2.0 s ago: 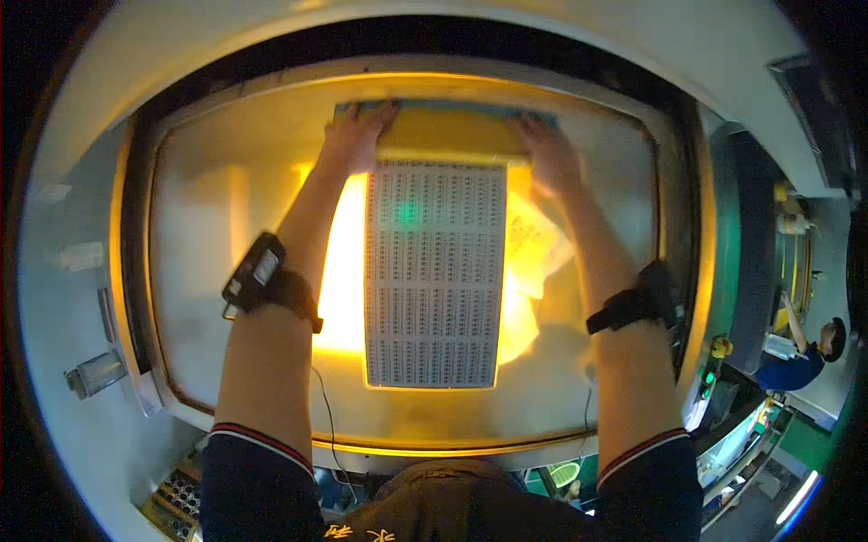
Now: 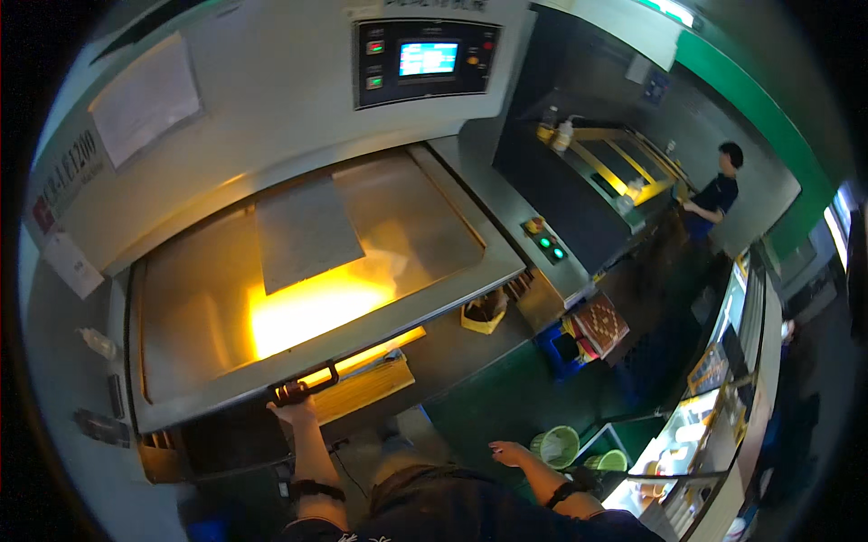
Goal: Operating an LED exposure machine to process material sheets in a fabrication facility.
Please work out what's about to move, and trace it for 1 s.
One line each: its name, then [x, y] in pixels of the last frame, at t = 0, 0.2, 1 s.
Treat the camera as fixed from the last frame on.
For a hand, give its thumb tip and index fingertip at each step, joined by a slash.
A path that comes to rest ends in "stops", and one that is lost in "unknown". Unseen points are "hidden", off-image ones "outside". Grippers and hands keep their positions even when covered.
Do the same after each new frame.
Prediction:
exposure machine lid with black handle: [312, 271] [321, 289] [214, 291]
left hand: [266, 405]/[282, 393] [271, 442]/[288, 435] [130, 391]/[150, 341]
right hand: [492, 457]/[489, 447] [499, 479]/[496, 470] [477, 477]/[476, 470]

